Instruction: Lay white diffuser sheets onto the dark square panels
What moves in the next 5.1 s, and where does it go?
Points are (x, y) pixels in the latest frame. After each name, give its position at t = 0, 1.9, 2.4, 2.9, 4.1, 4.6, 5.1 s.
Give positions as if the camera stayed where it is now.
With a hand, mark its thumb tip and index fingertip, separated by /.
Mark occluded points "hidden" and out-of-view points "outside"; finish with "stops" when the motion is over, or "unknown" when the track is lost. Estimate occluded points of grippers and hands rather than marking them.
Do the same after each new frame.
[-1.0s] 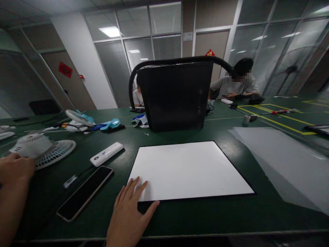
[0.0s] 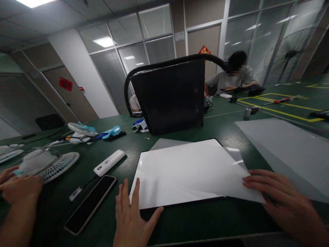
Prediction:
translucent diffuser film: (203, 168) (187, 171) (187, 171) hidden hidden hidden hidden
translucent diffuser film: (290, 151) hidden hidden (197, 175) (188, 171) (188, 171) hidden
left hand: (153, 203)/(138, 181) (156, 207)/(149, 189) (157, 206)/(150, 188) (152, 205)/(136, 182) (157, 206)/(146, 187) (158, 205)/(146, 186) (154, 202)/(123, 184)

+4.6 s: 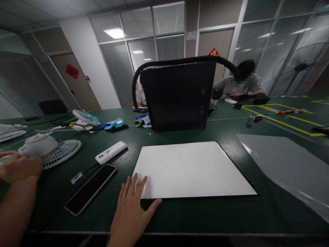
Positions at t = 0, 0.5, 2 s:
left hand: (155, 197)/(145, 178) (152, 194)/(125, 173) (153, 197)/(144, 181)

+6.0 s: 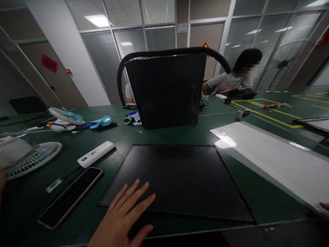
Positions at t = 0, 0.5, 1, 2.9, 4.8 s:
translucent diffuser film: hidden hidden (206, 164) (141, 173) hidden
left hand: (147, 220)/(152, 193) (156, 197)/(156, 179) (151, 195)/(140, 170) (147, 193)/(136, 173) (149, 195)/(143, 174)

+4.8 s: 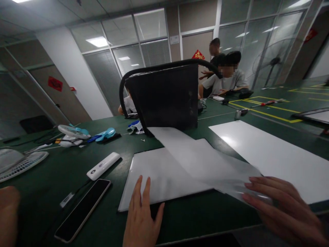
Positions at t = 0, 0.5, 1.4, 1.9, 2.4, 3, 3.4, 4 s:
white opaque sheet: (270, 154) (270, 154) (229, 166) (206, 172) (177, 173) (175, 170) stops
left hand: (158, 201)/(151, 180) (157, 202)/(161, 188) (161, 203)/(164, 188) (156, 200)/(148, 180) (160, 206)/(161, 189) (163, 201)/(160, 182) (159, 202)/(158, 186) (157, 200)/(154, 181)

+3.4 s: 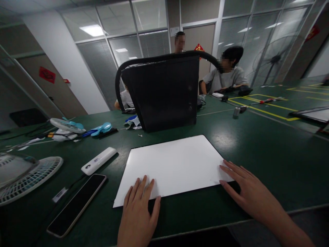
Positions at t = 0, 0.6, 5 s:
left hand: (155, 197)/(154, 181) (153, 196)/(150, 177) (150, 202)/(148, 184)

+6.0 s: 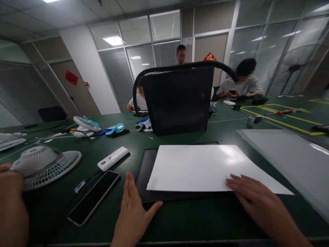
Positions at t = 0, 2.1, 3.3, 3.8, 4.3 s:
white opaque sheet: (208, 168) (189, 166) stops
translucent diffuser film: hidden (210, 170) (189, 167) stops
translucent diffuser film: hidden (317, 158) (317, 158) (316, 162) (315, 167)
left hand: (155, 196)/(130, 174) (156, 194)/(141, 174) (157, 196)/(153, 183) (160, 195)/(154, 181) (159, 195)/(151, 178)
right hand: (241, 192)/(229, 184) (261, 223)/(248, 217) (266, 194)/(262, 181) unknown

